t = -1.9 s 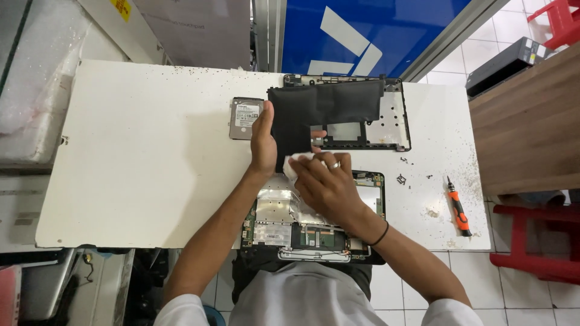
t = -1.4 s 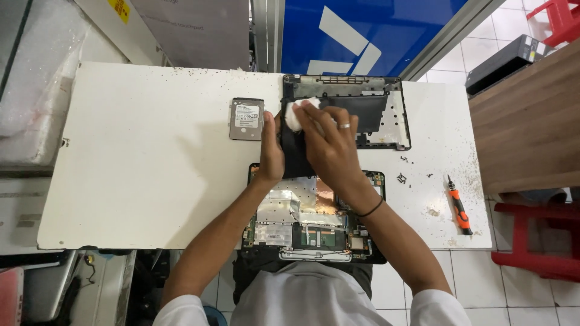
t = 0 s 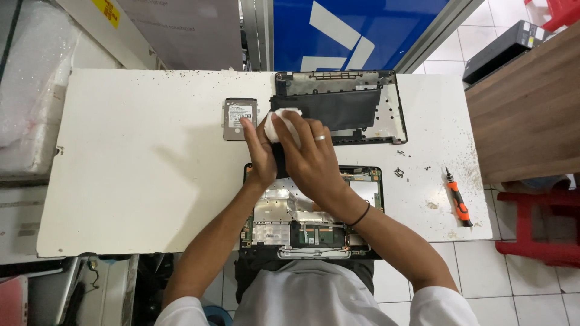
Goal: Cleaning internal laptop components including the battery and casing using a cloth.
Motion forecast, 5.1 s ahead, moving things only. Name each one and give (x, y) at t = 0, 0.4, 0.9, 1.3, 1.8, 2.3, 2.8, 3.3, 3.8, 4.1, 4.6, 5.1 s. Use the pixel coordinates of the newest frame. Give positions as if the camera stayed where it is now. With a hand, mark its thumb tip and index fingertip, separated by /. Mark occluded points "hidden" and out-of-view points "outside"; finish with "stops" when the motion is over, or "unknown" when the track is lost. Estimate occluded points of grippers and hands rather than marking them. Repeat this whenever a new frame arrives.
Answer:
white cleaning cloth: (282, 125) (288, 139) (290, 153) (298, 121) (291, 163) (302, 126) (304, 126) (296, 168) (302, 129) (293, 170) (292, 145) (300, 119)
left hand: (241, 123)/(294, 116) (233, 120)/(285, 101) (238, 122)/(283, 103) (246, 121)/(297, 107) (235, 118)/(284, 102) (246, 120)/(292, 108) (252, 121)/(295, 106) (249, 121)/(290, 106) (253, 122)/(293, 106) (243, 119)/(286, 103) (243, 129)/(293, 114) (247, 118)/(297, 106)
right hand: (288, 132)/(274, 120) (295, 146)/(280, 135) (296, 159)/(281, 151) (304, 127)/(292, 117) (297, 169)/(284, 160) (307, 133)/(296, 124) (309, 132)/(299, 124) (298, 175)/(288, 166) (307, 137)/(296, 126) (296, 174)/(287, 167) (298, 153)/(282, 144) (305, 125)/(295, 118)

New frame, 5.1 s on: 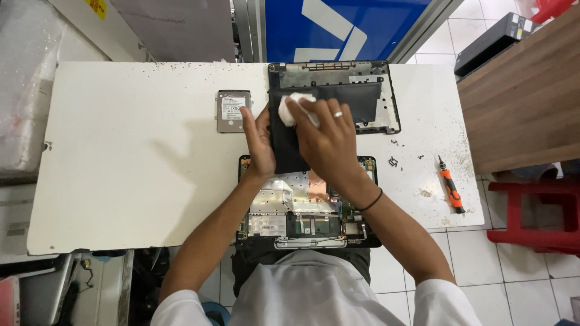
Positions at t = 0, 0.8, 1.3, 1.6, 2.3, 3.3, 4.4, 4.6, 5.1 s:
black L-shaped laptop battery: (315, 98) (320, 102) (297, 113) (295, 107) (301, 113) (302, 118) (296, 102) (299, 102) (292, 98)
white cleaning cloth: (295, 108) (302, 115) (316, 102) (315, 113) (323, 95) (326, 105) (293, 152) (300, 135) (286, 151)
left hand: (240, 108)/(291, 95) (271, 112)/(292, 114) (261, 113)/(281, 111) (254, 111)/(276, 108) (277, 111)/(290, 118) (288, 113)/(295, 127) (258, 105)/(272, 103) (260, 107)/(274, 104) (252, 103)/(263, 92)
right hand: (299, 114)/(289, 107) (308, 120)/(294, 112) (322, 113)/(307, 97) (318, 122)/(307, 110) (330, 103)/(315, 85) (332, 111)/(318, 92) (304, 159)/(288, 148) (312, 144)/(293, 125) (296, 158)/(281, 146)

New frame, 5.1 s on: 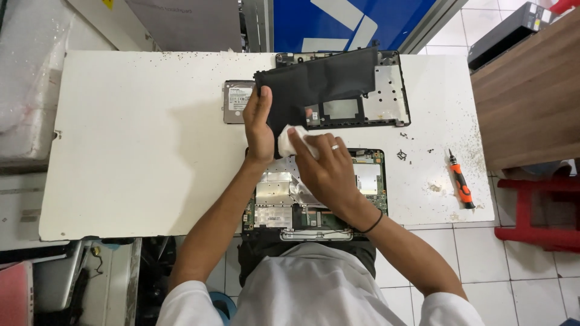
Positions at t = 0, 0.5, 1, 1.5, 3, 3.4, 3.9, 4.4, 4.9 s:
black L-shaped laptop battery: (299, 89) (304, 88) (294, 82) (305, 92) (285, 94) (290, 91) (303, 80) (297, 71) (306, 119)
white cleaning cloth: (293, 141) (289, 153) (303, 150) (306, 137) (289, 169) (286, 159) (292, 146) (299, 155) (328, 142)
left hand: (259, 93)/(270, 82) (269, 91)/(276, 77) (252, 88)/(264, 76) (263, 97)/(274, 85) (258, 89)/(282, 111) (258, 82)/(281, 107) (269, 89)/(295, 102) (273, 88)/(286, 103) (299, 97)/(315, 115)
right hand: (302, 149)/(288, 137) (295, 157)/(282, 148) (314, 150)/(304, 140) (317, 142)/(306, 132) (300, 169)/(286, 160) (300, 162)/(287, 151) (283, 158)/(293, 134) (300, 162)/(295, 141) (330, 141)/(322, 126)

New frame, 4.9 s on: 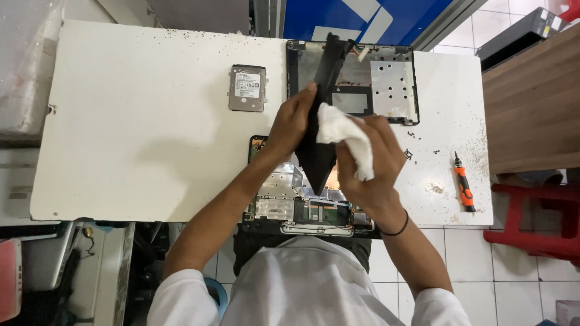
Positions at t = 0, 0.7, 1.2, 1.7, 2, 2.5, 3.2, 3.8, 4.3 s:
black L-shaped laptop battery: (319, 110) (319, 118) (319, 114) (320, 113) (323, 112) (320, 113) (320, 116) (316, 115) (308, 102)
white cleaning cloth: (344, 136) (336, 109) (323, 122) (331, 109) (347, 84) (343, 93) (345, 99) (338, 95) (320, 123)
left hand: (314, 86)/(328, 106) (313, 94)/(327, 113) (319, 97)/(329, 97) (327, 117)/(325, 80) (333, 121)/(328, 82) (327, 121)/(333, 82) (307, 99)/(334, 75) (313, 98)/(323, 69) (291, 97)/(310, 73)
right hand: (346, 135)/(340, 119) (343, 108)/(330, 90) (333, 121)/(318, 115) (336, 113)/(324, 101) (352, 83)/(342, 69) (357, 99)/(343, 78) (352, 105)/(343, 87) (346, 104)/(335, 85) (327, 133)/(312, 115)

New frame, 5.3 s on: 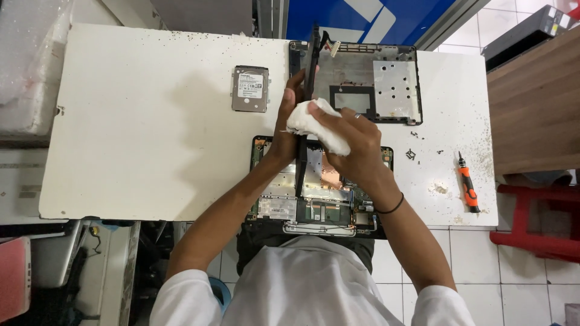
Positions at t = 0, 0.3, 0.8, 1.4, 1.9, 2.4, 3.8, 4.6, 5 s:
black L-shaped laptop battery: (306, 101) (304, 100) (312, 109) (317, 128) (321, 134) (342, 140) (331, 121) stops
white cleaning cloth: (318, 124) (358, 122) (362, 134) (396, 151) (359, 142) (384, 139) (345, 156) (349, 152) (344, 157)
left hand: (290, 89)/(310, 64) (315, 107)/(297, 63) (337, 135)/(293, 87) (330, 138)/(289, 109) (325, 142)/(293, 118) (337, 142)/(349, 129) (326, 120)/(340, 109) stops
right hand: (323, 130)/(312, 113) (348, 123)/(347, 114) (365, 128)/(353, 118) (405, 141)/(388, 139) (335, 139)/(340, 128) (370, 132)/(367, 125) (337, 149)/(330, 143) (341, 142)/(334, 135) (335, 144)/(327, 141)

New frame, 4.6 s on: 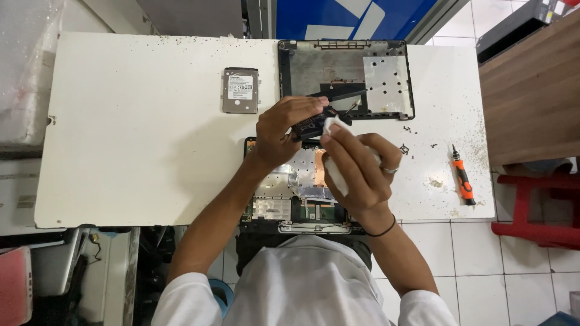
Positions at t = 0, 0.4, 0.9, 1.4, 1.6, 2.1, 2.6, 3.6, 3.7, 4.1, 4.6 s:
black L-shaped laptop battery: (317, 122) (315, 124) (320, 120) (308, 112) (308, 111) (321, 116) (324, 116) (317, 107) (320, 113) (307, 132) (311, 136)
white cleaning cloth: (337, 152) (332, 157) (352, 146) (341, 140) (346, 145) (318, 160) (323, 161) (355, 127) (361, 126) (358, 134) (355, 145)
left hand: (313, 119)/(326, 109) (313, 121)/(325, 109) (309, 117)/(321, 108) (309, 114)/(309, 104) (308, 114)/(309, 104) (308, 117)/(320, 109) (303, 115)/(322, 109) (303, 124)/(311, 119) (290, 119)/(309, 120) (296, 147)/(326, 95) (306, 127)/(314, 111)
right hand: (329, 142)/(321, 137) (323, 145)/(314, 142) (346, 134)/(338, 131) (333, 129)/(324, 128) (337, 135)/(331, 132) (309, 153)/(292, 152) (312, 149)/(298, 156) (327, 115)/(335, 106) (332, 117)/(341, 106) (318, 132)/(327, 109) (356, 136)/(355, 122)

